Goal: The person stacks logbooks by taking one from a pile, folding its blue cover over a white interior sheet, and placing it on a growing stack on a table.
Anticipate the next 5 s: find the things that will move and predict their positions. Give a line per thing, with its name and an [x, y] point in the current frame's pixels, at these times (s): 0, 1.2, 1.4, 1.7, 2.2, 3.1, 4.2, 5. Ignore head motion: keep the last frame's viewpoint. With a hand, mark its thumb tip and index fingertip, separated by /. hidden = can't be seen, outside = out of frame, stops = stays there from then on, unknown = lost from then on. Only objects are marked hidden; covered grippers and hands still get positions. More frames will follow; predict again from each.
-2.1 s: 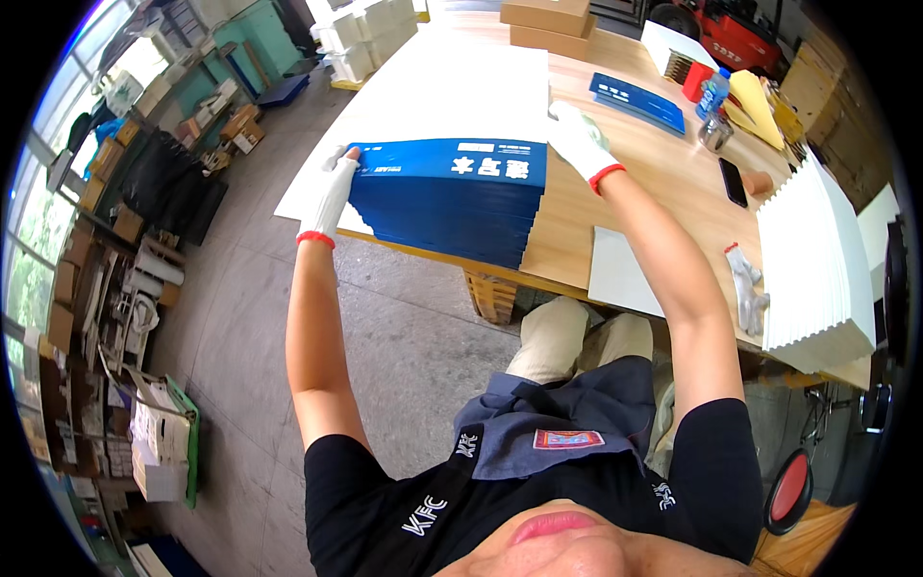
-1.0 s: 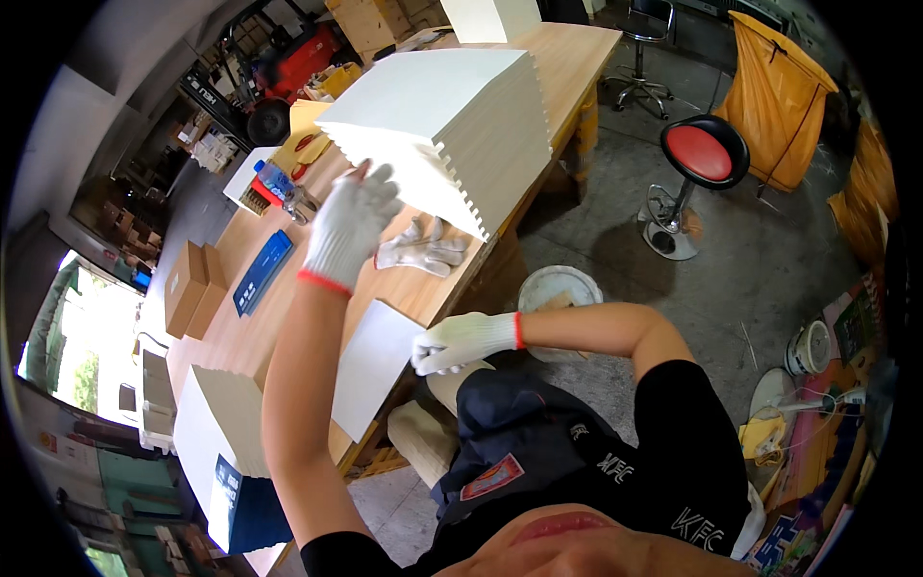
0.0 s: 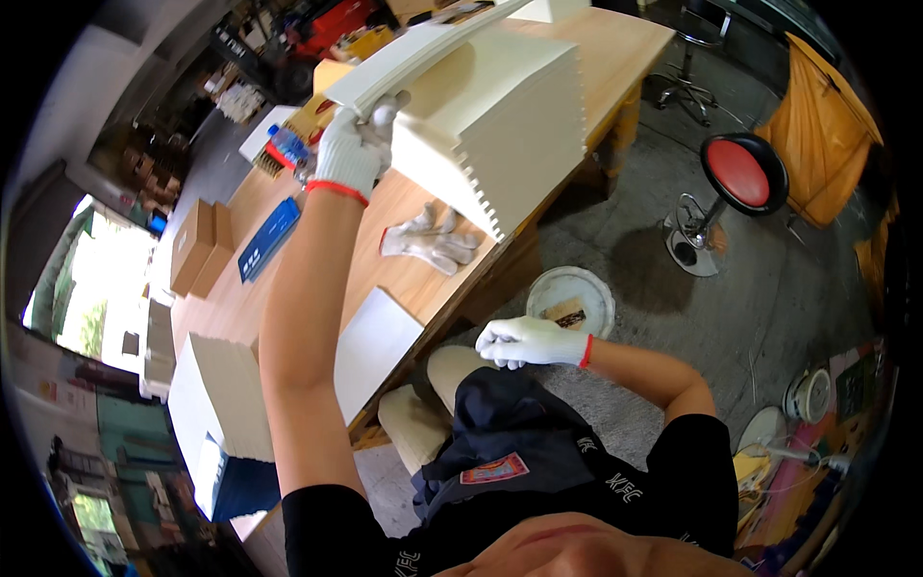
cream paper pad: [411, 52] [332, 313] [337, 316] [340, 315] [344, 313] [333, 288] stops
blue cover strip with white back: [374, 346] [374, 346] [386, 368] [386, 371] [388, 372] [387, 372] [383, 363] [363, 341]
left hand: [357, 101]/[370, 92] [337, 393]/[311, 387] [359, 403]/[328, 393] [358, 406]/[327, 393] [359, 406]/[325, 389] [359, 404]/[325, 388] [361, 401]/[353, 371] [341, 362]/[336, 366]
right hand: [488, 353]/[486, 353] [397, 294]/[401, 261] [415, 323]/[411, 279] [420, 328]/[415, 286] [423, 330]/[417, 287] [422, 328]/[417, 285] [398, 317]/[392, 300] [377, 313]/[387, 290]

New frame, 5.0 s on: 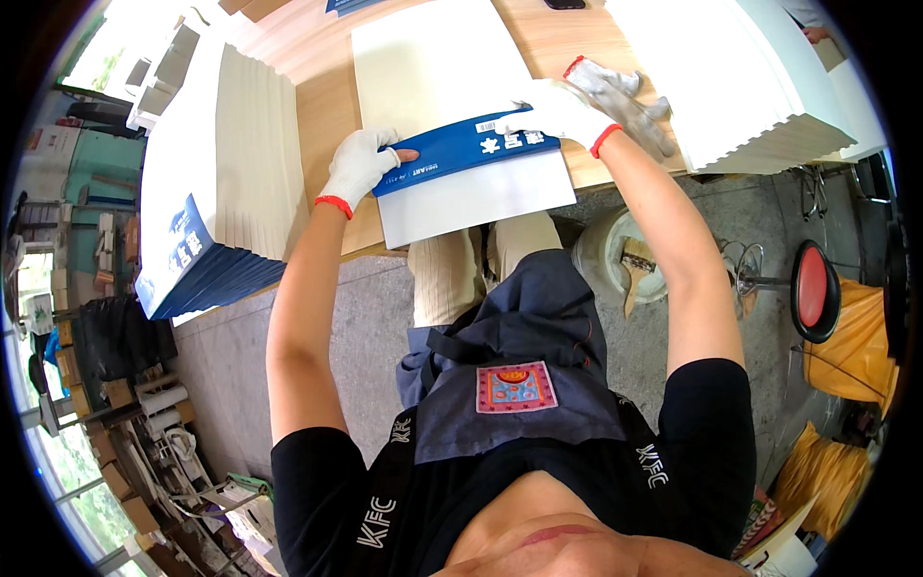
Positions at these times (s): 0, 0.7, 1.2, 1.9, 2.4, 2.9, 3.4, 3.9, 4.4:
cream paper pad: [440, 79] [440, 79] [440, 79] [440, 79] [440, 79] [462, 74] [444, 66] [207, 129] [174, 169]
blue cover strip with white back: [461, 147] [467, 146] [455, 158] [509, 140] [479, 143] [464, 143] [452, 125] [250, 206] [200, 213]
loose white glove with red cuff: [620, 101] [620, 101] [516, 150] [436, 176] [634, 110] stops
left hand: [414, 155]/[400, 157] [419, 151]/[505, 132] [435, 134]/[485, 135] [495, 152]/[471, 122] [472, 155]/[483, 131] [378, 166]/[393, 159] [373, 134]/[382, 127] [162, 254]/[159, 233] [151, 259]/[161, 256]
right hand: [500, 126]/[521, 109] [530, 97]/[531, 83] [528, 159]/[507, 146] [442, 182]/[438, 175] [564, 159]/[545, 127] [568, 151]/[540, 135] [528, 53]/[522, 62] [373, 5]/outside [226, 113]/[263, 86]

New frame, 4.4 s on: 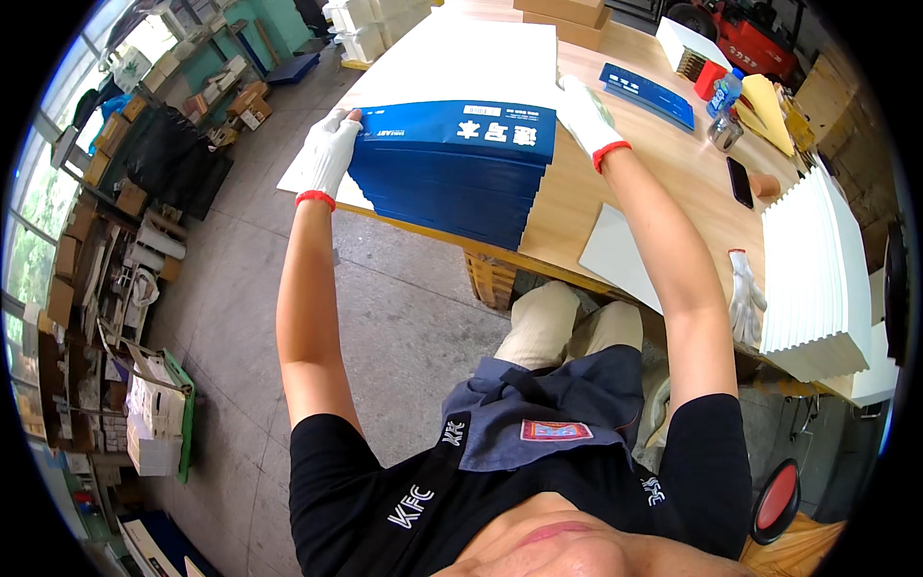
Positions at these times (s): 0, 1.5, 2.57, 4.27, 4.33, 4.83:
cream paper pad: [469, 75] [500, 70] stops
cream paper pad: [847, 260] [861, 310] [808, 259] [667, 212] stops
blue cover strip with white back: [617, 257] [617, 257] [617, 257] [627, 302] stops
left hand: [354, 110]/[355, 119] [812, 295]/[825, 295] [760, 159]/[763, 176] [580, 263]/[571, 217] [578, 268]/[570, 221] [583, 251]/[571, 211]
right hand: [533, 85]/[556, 94] [691, 326]/[681, 322] [712, 269]/[711, 259] [685, 299]/[708, 280] [681, 303]/[706, 282] [679, 305]/[704, 285]

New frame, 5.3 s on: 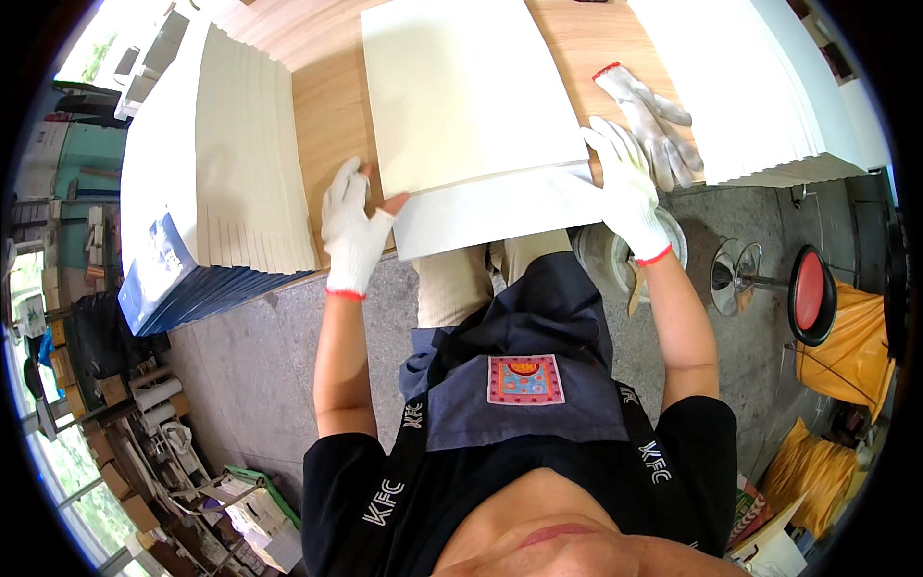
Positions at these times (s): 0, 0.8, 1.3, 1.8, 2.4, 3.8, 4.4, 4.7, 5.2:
blue cover strip with white back: [496, 211] [496, 209] [499, 204] [503, 203] [492, 201] [476, 153] [473, 159] [486, 150] [506, 142]
loose white glove with red cuff: [649, 120] [649, 120] [649, 120] [649, 120] [649, 120] [649, 120] [649, 120] [639, 104] [409, 187]
left hand: [401, 193]/[367, 168] [406, 219]/[381, 193] [442, 241]/[440, 178] [440, 223]/[441, 222] [443, 221]/[441, 211] [423, 158]/[404, 153] [465, 160]/[467, 124] [521, 158]/[469, 125] [504, 135]/[488, 136]

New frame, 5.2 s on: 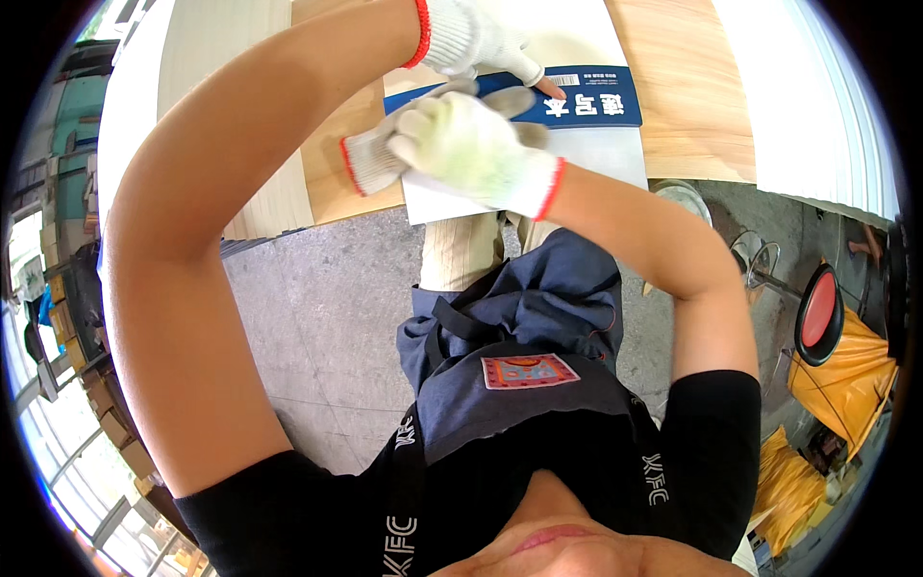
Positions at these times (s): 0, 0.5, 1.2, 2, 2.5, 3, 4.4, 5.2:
cream paper pad: [541, 29] [541, 29] [541, 29] [483, 3] outside [106, 82] [92, 190] [105, 147]
blue cover strip with white back: [541, 100] [493, 102] [510, 105] [501, 99] [501, 61] [130, 228] [115, 283] [112, 281]
loose white glove with red cuff: [418, 138] [501, 128] [703, 107] stops
left hand: [538, 90]/[518, 89] [535, 94]/[531, 86] [454, 93]/[538, 97] [409, 110]/[423, 99] [391, 74]/[390, 66] [75, 311]/[70, 249] [254, 204]/[175, 206] [276, 234]/[191, 236]
right hand: [428, 155]/[418, 141] [522, 145]/[517, 129] [688, 118]/[683, 89] [626, 82]/[603, 65] outside outside [134, 139]/[165, 152] [157, 190]/[150, 185]

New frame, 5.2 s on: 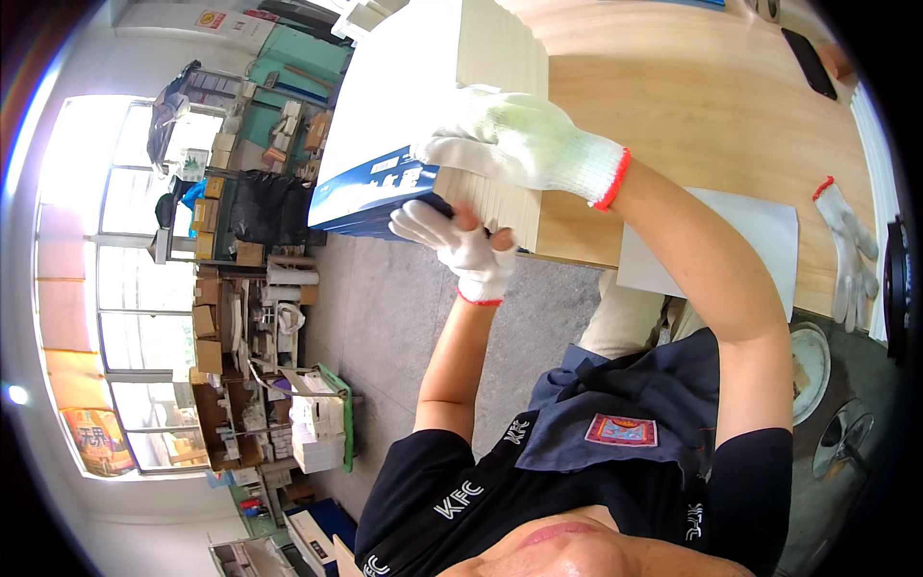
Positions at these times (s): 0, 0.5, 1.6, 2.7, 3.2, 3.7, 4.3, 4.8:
wooden glue brush: [785, 386] [785, 386] [785, 386] [785, 386] [773, 359] [881, 374] hidden [797, 380]
left hand: [511, 240]/[449, 205] [464, 226]/[395, 192] [575, 287]/[549, 248] unknown
right hand: [443, 154]/[426, 146] [435, 160]/[430, 148] [463, 126]/[433, 102] [766, 382]/[762, 366] [760, 382]/[774, 380] [854, 398]/[864, 377] unknown

